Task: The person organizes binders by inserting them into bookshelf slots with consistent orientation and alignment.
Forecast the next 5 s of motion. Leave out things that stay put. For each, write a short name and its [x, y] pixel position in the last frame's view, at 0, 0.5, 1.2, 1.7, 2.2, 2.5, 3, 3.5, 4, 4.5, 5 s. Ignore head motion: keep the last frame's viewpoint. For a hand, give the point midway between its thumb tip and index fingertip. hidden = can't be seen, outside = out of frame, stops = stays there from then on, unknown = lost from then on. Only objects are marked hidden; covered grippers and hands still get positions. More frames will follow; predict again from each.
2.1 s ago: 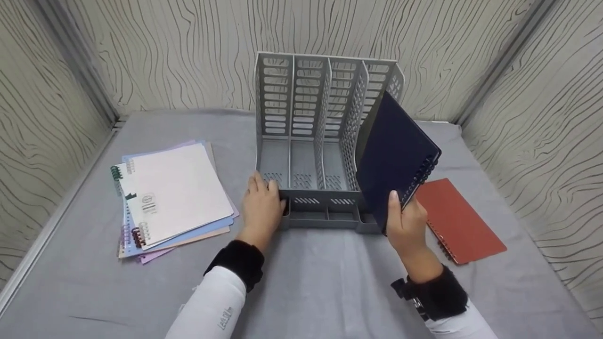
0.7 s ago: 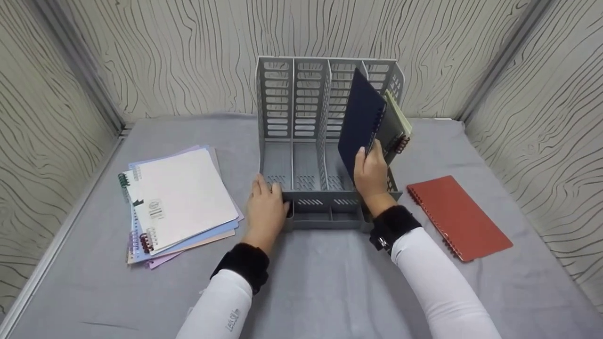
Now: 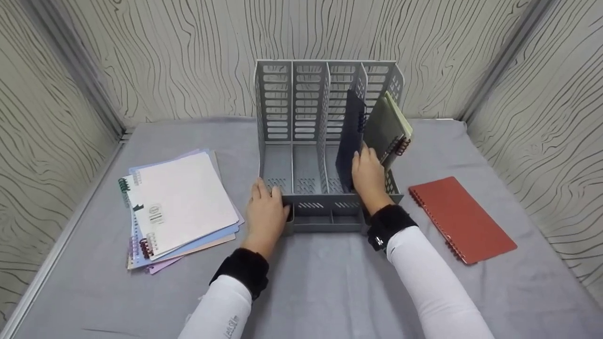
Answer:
red notebook: [462, 219] [462, 219] [462, 219] [462, 219] [462, 219] [462, 219] [462, 219] [463, 216] [467, 215] [471, 210] [472, 177]
right hand: [366, 156] [364, 167] [363, 166] [362, 166] [363, 169] [370, 185] [441, 207] [446, 233] [452, 227] [465, 217] [485, 186]

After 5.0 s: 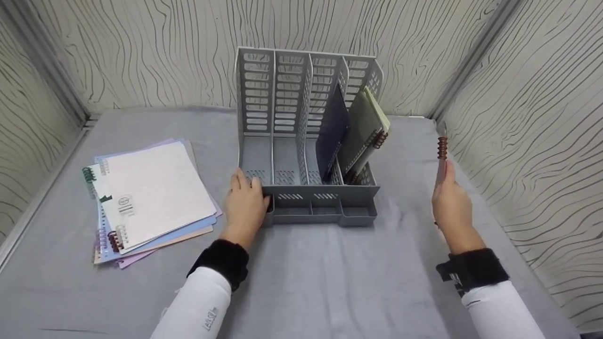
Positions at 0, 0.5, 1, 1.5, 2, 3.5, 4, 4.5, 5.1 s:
red notebook: [444, 169] [438, 155] [433, 141] [366, 130] [334, 121] [331, 131] stops
right hand: [453, 179] [451, 175] [439, 177] [376, 168] [345, 154] [342, 145] [336, 147] [333, 161] [341, 171]

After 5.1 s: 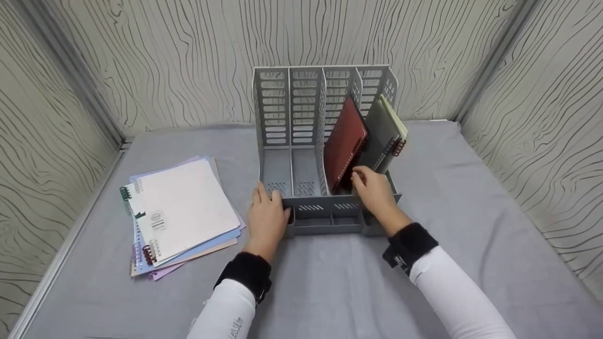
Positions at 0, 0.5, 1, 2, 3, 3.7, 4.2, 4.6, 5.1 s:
white notebook with white rings: [184, 209] [184, 209] [184, 209] [189, 210] [201, 202] [193, 205] [188, 207] [185, 169] [252, 140]
left hand: [289, 212] [292, 208] [218, 207] [167, 237] [196, 228] [182, 229] [186, 231] [192, 206] [257, 191]
right hand: [359, 180] [377, 211] stops

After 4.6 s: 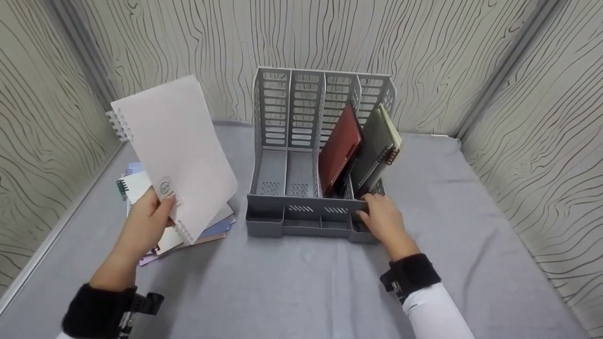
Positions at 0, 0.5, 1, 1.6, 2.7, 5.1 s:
white notebook with white rings: [176, 157] [241, 136] [292, 126] [305, 121] [320, 135] [317, 140]
left hand: [182, 195] [246, 186] [291, 165] [304, 156] [321, 177] [178, 209]

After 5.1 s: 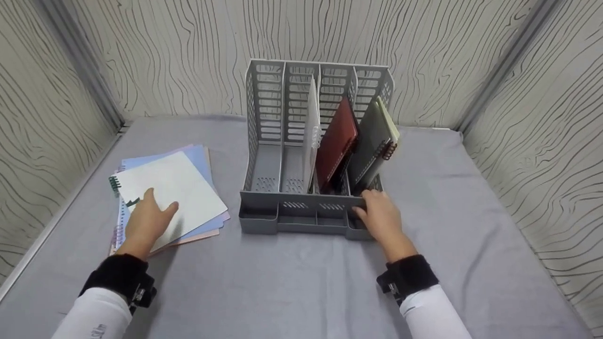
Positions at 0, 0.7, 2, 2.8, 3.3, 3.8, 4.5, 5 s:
pale green notebook with green and brown rings: [170, 198] [170, 197] [169, 194] [160, 185] [169, 130] [255, 122] [304, 113] [314, 121]
left hand: [169, 206] [159, 221] [153, 236] [161, 210] [186, 185] [249, 187] [293, 154] [301, 161]

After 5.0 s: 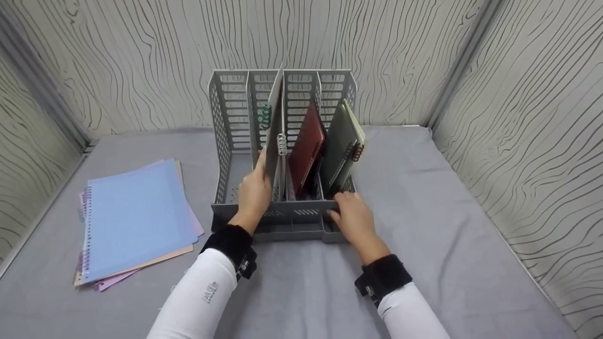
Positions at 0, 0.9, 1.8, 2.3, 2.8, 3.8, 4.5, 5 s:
pale green notebook with green and brown rings: [273, 130] [273, 140] [239, 148] stops
light blue notebook: [138, 219] [138, 219] [138, 219] [139, 216] [133, 219] [136, 221] [111, 187] [129, 128]
left hand: [272, 169] [285, 175] [223, 185] [118, 248] [106, 262] [118, 255] [108, 232] [149, 194]

